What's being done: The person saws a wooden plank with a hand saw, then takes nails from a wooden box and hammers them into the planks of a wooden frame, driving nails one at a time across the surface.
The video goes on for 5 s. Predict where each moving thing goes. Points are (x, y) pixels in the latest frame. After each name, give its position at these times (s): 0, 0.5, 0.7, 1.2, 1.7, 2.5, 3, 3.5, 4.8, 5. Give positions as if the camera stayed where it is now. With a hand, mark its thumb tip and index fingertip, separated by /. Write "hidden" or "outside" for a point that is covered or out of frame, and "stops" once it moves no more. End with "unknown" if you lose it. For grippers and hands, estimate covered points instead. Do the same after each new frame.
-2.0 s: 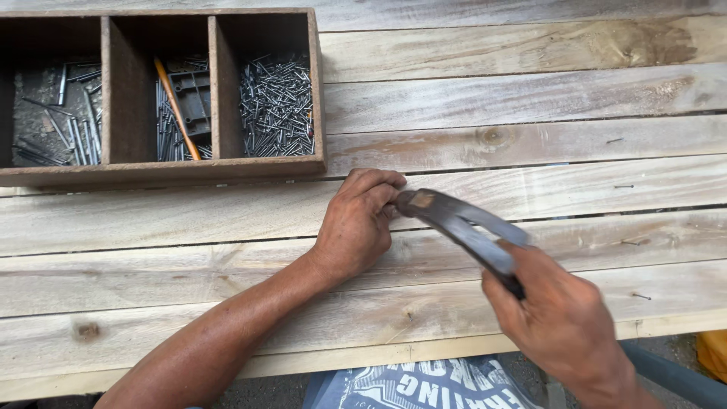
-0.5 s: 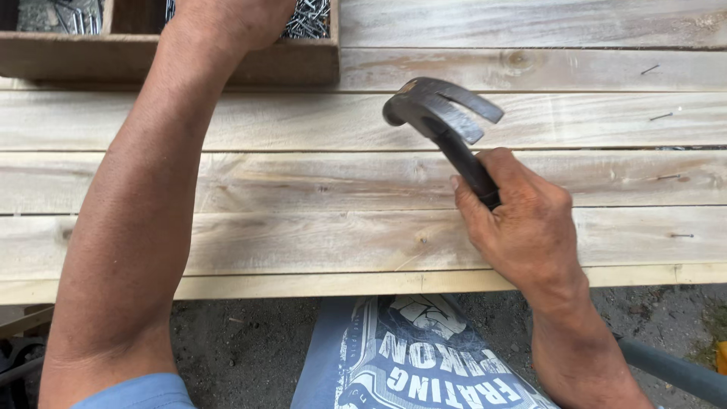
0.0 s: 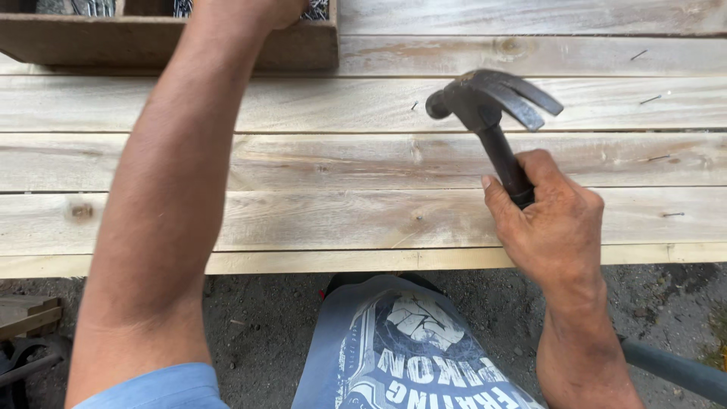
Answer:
claw hammer with black handle: (490, 128) (467, 121) (482, 97) (488, 72) (490, 66) (512, 51) (554, 23) (557, 26) (441, 59) (418, 54)
right hand: (488, 178)/(510, 176) (478, 167)/(491, 163) (489, 147)/(502, 142) (500, 115)/(513, 104) (499, 102)/(516, 80) (514, 87)/(531, 48) (546, 63)/(565, 35) (538, 61)/(553, 41) (453, 97)/(464, 90) (433, 103)/(453, 101)

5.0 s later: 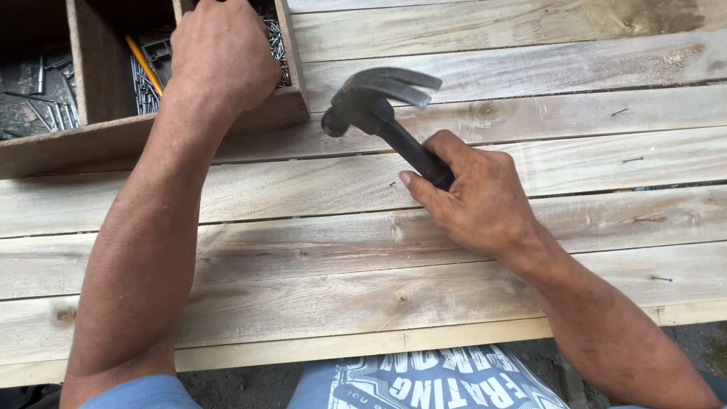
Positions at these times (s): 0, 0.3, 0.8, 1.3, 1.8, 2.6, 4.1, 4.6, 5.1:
claw hammer with black handle: (391, 130) (398, 110) (404, 120) (411, 122) (408, 124) (461, 218) (461, 245) (455, 207) (359, 120)
left hand: (242, 64)/(243, 53) (249, 36)/(251, 30) (250, 27)/(261, 40) (260, 23)/(253, 52) (244, 18)/(267, 45) (393, 229)/(396, 223) (398, 232)/(398, 232) (378, 203)/(383, 196) (230, 51)/(242, 63)
right hand: (410, 178)/(430, 173) (405, 167)/(426, 167) (409, 178)/(430, 179) (413, 177)/(434, 176) (412, 180)/(430, 178) (469, 263)/(485, 250) (488, 291)/(493, 287) (458, 263)/(476, 257) (377, 175)/(396, 158)

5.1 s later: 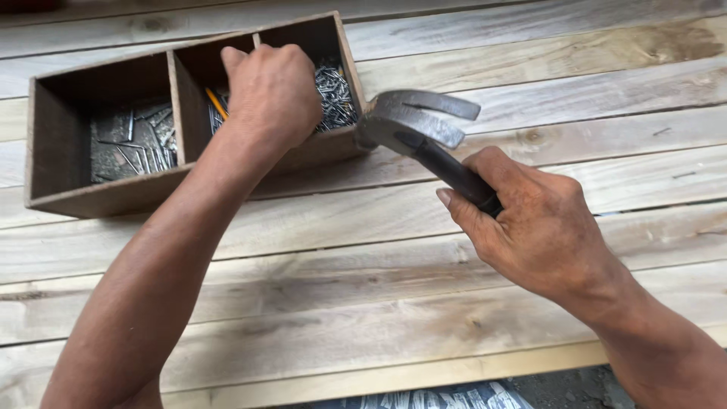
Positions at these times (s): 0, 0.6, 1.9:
claw hammer with black handle: (429, 151) (430, 180) (390, 275)
left hand: (293, 99)/(303, 109) (317, 107)/(345, 98) (246, 275)/(246, 270)
right hand: (449, 200)/(465, 184) (447, 223)/(454, 186) (422, 315)/(419, 276)

